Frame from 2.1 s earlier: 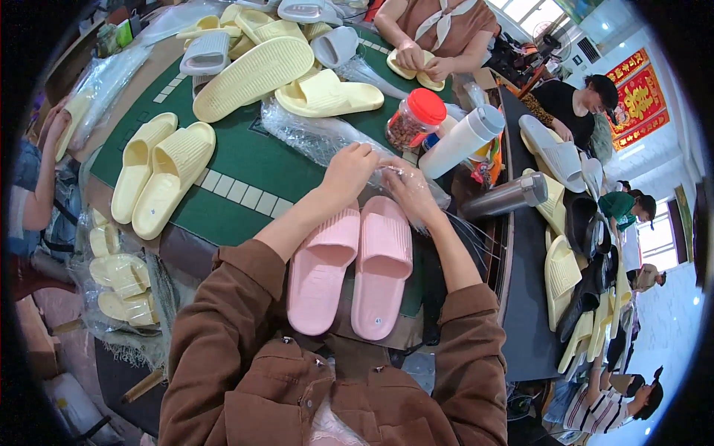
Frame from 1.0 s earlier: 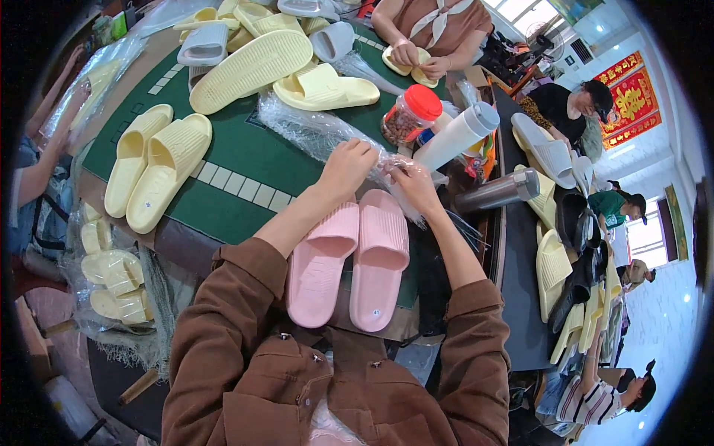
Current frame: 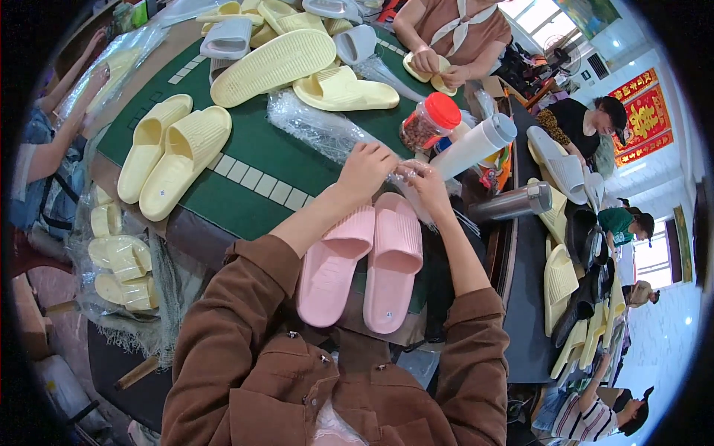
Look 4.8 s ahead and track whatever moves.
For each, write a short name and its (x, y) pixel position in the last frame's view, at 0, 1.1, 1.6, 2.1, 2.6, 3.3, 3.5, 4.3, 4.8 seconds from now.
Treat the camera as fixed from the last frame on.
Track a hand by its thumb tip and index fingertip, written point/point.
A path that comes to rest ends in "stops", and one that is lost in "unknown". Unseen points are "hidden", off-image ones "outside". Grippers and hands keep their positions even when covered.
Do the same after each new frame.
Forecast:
bundle of clear plastic ties in a bag: (344, 140) (353, 149) (364, 158) (364, 150) (362, 151) (360, 150) (362, 150) (362, 150) (355, 144)
left hand: (388, 171)/(393, 163) (415, 172)/(427, 166) (392, 185)/(419, 156) (381, 156)/(401, 139) (380, 163)/(395, 141) (379, 161)/(394, 141) (378, 157)/(395, 140) (378, 152)/(394, 139) (369, 156)/(388, 134)
right hand: (401, 171)/(396, 169) (430, 195)/(427, 188) (455, 198)/(454, 190) (443, 201)/(445, 195) (469, 219)/(470, 219) (460, 209)/(462, 211) (518, 223)/(511, 223) (608, 358)/(601, 354) (596, 418)/(606, 420)

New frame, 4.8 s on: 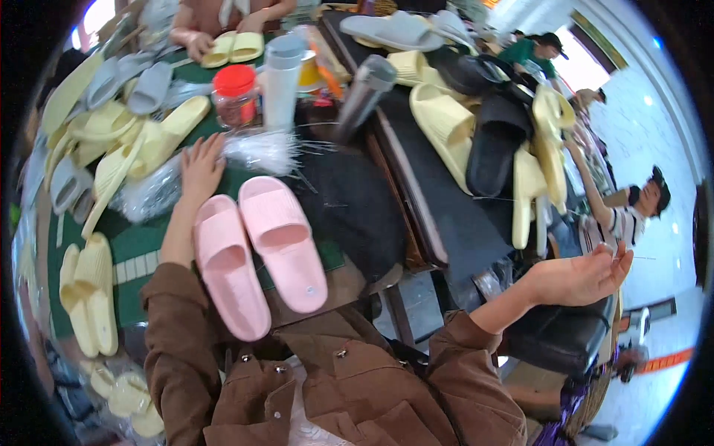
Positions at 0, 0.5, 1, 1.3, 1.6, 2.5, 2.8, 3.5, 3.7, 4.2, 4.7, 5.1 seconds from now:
pink slipper: (229, 265) (229, 265) (229, 265) (229, 265) (229, 265) (229, 265) (229, 265) (226, 264) (227, 261) (195, 291) (98, 300) (87, 300)
pink slipper with size sticker: (282, 242) (282, 242) (282, 242) (282, 242) (282, 242) (282, 242) (282, 242) (283, 243) (286, 241) (256, 282) (128, 279) (110, 283)
pale yellow slipper: hidden (564, 137) (564, 137) (564, 137) (564, 137) (564, 137) (559, 155) (593, 119) (507, 137) (262, 252) (256, 240) (203, 266)
pale yellow slipper with size sticker: hidden hidden hidden hidden hidden (555, 179) (555, 179) (538, 142) (427, 155) (257, 238) (235, 212) (264, 219)
pale yellow ribbed slipper: hidden (558, 177) (560, 174) (537, 185) (527, 187) (510, 223) stops
left hand: (222, 163)/(222, 133) (245, 232)/(256, 191) (263, 271)/(270, 235) (265, 269)/(272, 237) unknown
right hand: (614, 257)/(629, 251) (548, 197)/(565, 191) (539, 187)/(547, 167) (552, 178)/(554, 163) (548, 181)/(547, 155) (565, 168)/(567, 162) (561, 153)/(563, 156) (631, 112)/(618, 95) (554, 107)/(559, 77) (306, 206)/(299, 194) (288, 202)/(280, 189) (231, 231)/(227, 218)

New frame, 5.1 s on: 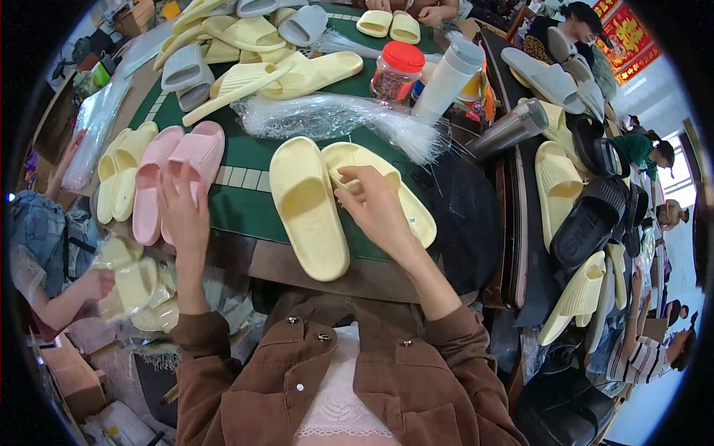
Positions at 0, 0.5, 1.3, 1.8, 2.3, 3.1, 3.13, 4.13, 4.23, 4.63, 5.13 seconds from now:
pale yellow slipper: (309, 207) (287, 211) (328, 225) (328, 224) (338, 227) stops
pale yellow slipper with size sticker: (379, 192) (370, 201) (383, 226) (395, 224) stops
thin clear plastic tie: hidden hidden hidden hidden hidden (412, 184) (413, 185) (420, 203) (407, 217) (384, 296) (379, 305)
left hand: (202, 183)/(190, 161) (265, 206)/(271, 169) (318, 219)/(329, 181) (322, 222)/(328, 182) (337, 228)/(335, 185) (367, 221)/(382, 213) (371, 223)/(388, 215) (381, 248)/(402, 244) (341, 219)/(362, 209) (331, 256)/(344, 258) (345, 247)/(336, 221)
right hand: (350, 188)/(351, 175) (392, 185)/(396, 176) (408, 230)/(425, 198) (554, 106)/(565, 27) (430, 145)/(458, 127) (435, 160)/(428, 157) (435, 162)/(426, 160) (444, 172)/(433, 167) (447, 180)/(436, 172) (422, 227)/(423, 217) (402, 248)/(403, 248)

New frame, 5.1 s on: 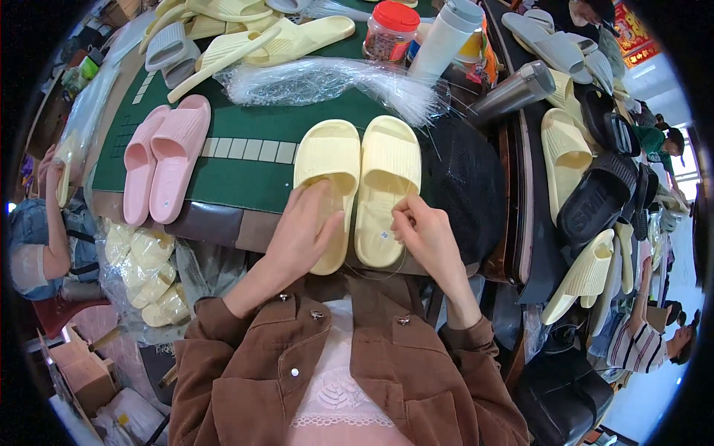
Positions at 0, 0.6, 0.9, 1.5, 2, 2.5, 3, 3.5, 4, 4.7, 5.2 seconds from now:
thin clear plastic tie: (374, 277) (363, 245) hidden hidden hidden hidden hidden hidden (355, 126) (365, 117) (365, 117)
left hand: (336, 214)/(327, 187) (367, 210)/(335, 172) (378, 207)/(341, 187) (374, 216)/(342, 173) (374, 207)/(346, 174) (377, 195)/(351, 182) (374, 195)/(348, 185) (375, 191)/(350, 180) (339, 137)/(340, 113) (366, 122)/(364, 118) (362, 119)/(361, 115)
right hand: (398, 214)/(399, 215) (394, 208)/(399, 197) (383, 200)/(383, 178) (375, 201)/(378, 183) (381, 199)/(377, 177) (417, 126)/(415, 121) (368, 117)/(371, 111) (345, 123)/(356, 125) (357, 111)/(363, 114) (369, 111)/(372, 114) (371, 111)/(372, 112)

